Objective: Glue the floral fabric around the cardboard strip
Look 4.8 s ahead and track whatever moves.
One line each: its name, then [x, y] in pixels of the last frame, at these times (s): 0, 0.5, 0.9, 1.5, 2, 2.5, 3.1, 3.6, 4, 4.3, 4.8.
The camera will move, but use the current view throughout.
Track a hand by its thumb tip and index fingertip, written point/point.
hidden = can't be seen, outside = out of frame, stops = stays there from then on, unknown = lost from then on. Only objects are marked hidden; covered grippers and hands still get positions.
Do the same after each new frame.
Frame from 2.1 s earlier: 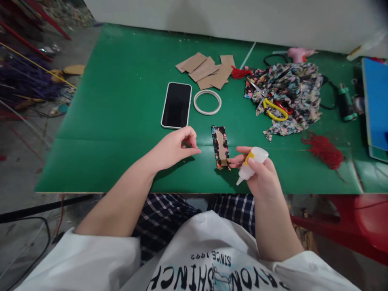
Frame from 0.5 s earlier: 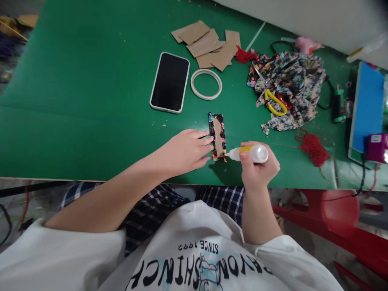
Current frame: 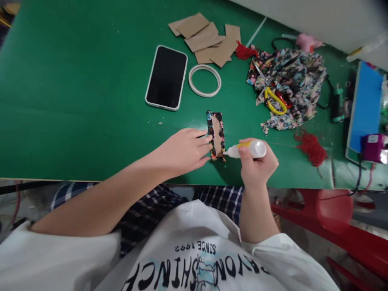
white glue bottle with yellow label: [246, 150] [250, 151] [240, 151] [234, 151] [237, 151] [234, 151] [251, 149] [248, 152] [243, 151] [235, 151] [237, 153]
left hand: [208, 158]/[211, 149] [210, 157]/[212, 149] [209, 156]/[211, 150] [206, 152]/[211, 149] stops
right hand: [239, 147]/[241, 146] [241, 148]/[243, 147] [228, 150]/[232, 147] [220, 152]/[227, 146] [220, 152]/[227, 146] [221, 153]/[228, 145] [244, 146]/[245, 144] [234, 150]/[240, 146] [227, 149]/[232, 145] [220, 151]/[228, 146] [222, 152]/[229, 148]

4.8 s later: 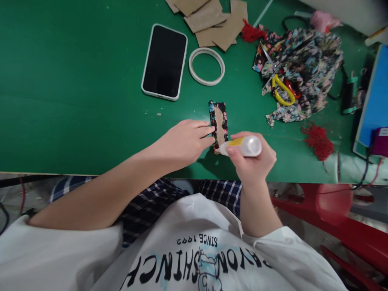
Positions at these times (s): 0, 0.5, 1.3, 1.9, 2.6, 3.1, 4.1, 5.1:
floral fabric-wrapped cardboard strip: [219, 127] [219, 127] [219, 127] [219, 127] [220, 128] [221, 128] [221, 128] [202, 138]
white glue bottle with yellow label: [241, 146] [244, 146] [253, 143] [262, 150] [286, 146] [283, 135] [272, 129] [272, 129]
left hand: [206, 146]/[211, 142] [206, 146]/[212, 142] [205, 145]/[213, 141] [205, 145]/[213, 141] [204, 146]/[213, 141] [212, 147]/[221, 140] [202, 126]/[206, 115] [193, 125]/[193, 116]
right hand: [224, 146]/[232, 141] [224, 145]/[233, 137] [241, 142]/[246, 137] [255, 150]/[252, 141] [297, 140]/[277, 136] [267, 139]/[273, 126] [255, 158]/[260, 162] [229, 141]/[231, 128]

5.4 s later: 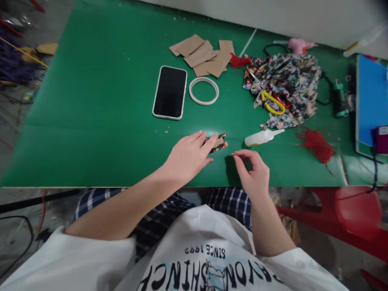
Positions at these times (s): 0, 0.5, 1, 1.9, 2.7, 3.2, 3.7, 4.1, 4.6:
floral fabric-wrapped cardboard strip: [210, 145] [212, 149] [209, 145] [211, 152] [213, 160] [211, 163] [207, 163] stops
left hand: [210, 157]/[214, 135] [207, 154]/[216, 131] [212, 152]/[211, 125] [225, 149]/[224, 139] [215, 137]/[226, 174] [213, 139]/[226, 174] [212, 138]/[229, 172] [212, 137]/[233, 163] [212, 136]/[224, 166]
right hand: [237, 159]/[235, 155] [235, 160]/[237, 150] [217, 151]/[212, 143] [231, 156]/[227, 146] [235, 156]/[234, 139] [227, 175]/[237, 135] [221, 177]/[233, 135] [226, 168]/[228, 138] [228, 162]/[226, 139]

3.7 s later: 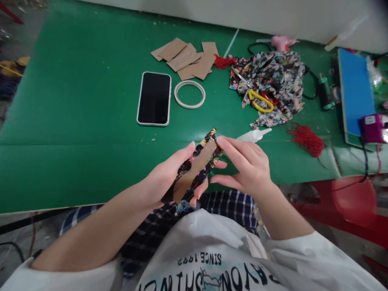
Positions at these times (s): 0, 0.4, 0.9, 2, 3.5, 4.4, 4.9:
floral fabric-wrapped cardboard strip: [195, 170] [193, 169] [193, 169] [193, 169] [197, 180] [193, 181] [195, 175]
left hand: [196, 144]/[217, 178] [197, 143]/[222, 168] [197, 141]/[213, 171] [196, 141]/[222, 169] [199, 147]/[219, 189] [205, 151]/[216, 190] [204, 146]/[220, 176]
right hand: [212, 183]/[218, 139] [216, 173]/[215, 142] [218, 166]/[213, 143] [226, 165]/[219, 142] [220, 184]/[219, 141] [217, 174]/[213, 145] [229, 166]/[214, 142]

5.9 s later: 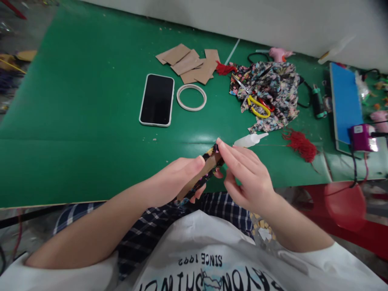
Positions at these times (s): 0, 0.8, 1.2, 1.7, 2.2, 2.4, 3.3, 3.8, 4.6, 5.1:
floral fabric-wrapped cardboard strip: [198, 175] [195, 174] [193, 160] [197, 152] [194, 148] stops
white glue bottle with yellow label: [249, 141] [249, 141] [249, 141] [249, 141] [245, 149] [246, 149] [231, 148] [224, 151] [230, 151] [265, 129]
left hand: [209, 154]/[216, 182] [202, 149]/[209, 182] [191, 152]/[196, 142] [204, 157]/[202, 145] [204, 168]/[209, 156] [202, 168]/[208, 161] [201, 170]/[205, 168] stops
right hand: [232, 174]/[222, 144] [230, 161]/[223, 137] [218, 166]/[214, 151] [258, 146]/[259, 134] [239, 156]/[243, 138] [244, 155]/[247, 144] [214, 149]/[223, 150] [212, 151]/[220, 151] [213, 151]/[220, 149] [273, 138]/[257, 133]

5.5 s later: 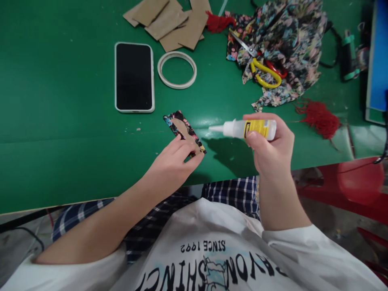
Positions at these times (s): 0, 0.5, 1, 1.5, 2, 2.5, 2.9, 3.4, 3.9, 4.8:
white glue bottle with yellow label: [249, 129] [228, 137] [217, 137] [223, 139] [230, 140] [217, 138] [263, 124] [248, 112] [252, 116] [250, 117]
left hand: [195, 160]/[202, 157] [197, 160]/[202, 157] [196, 160]/[201, 157] [196, 160]/[201, 157] [196, 160]/[202, 157] [197, 160]/[202, 158] [193, 159]/[203, 155] [195, 161]/[200, 157] [195, 163]/[198, 159] [195, 159]/[199, 139]
right hand: [245, 132]/[246, 121] [203, 136]/[214, 135] [203, 137]/[213, 135] [206, 137]/[214, 134] [206, 138]/[216, 136] [205, 137]/[216, 135] [266, 116]/[254, 114] [238, 126]/[251, 110] [236, 132]/[254, 109] [206, 152]/[201, 145]

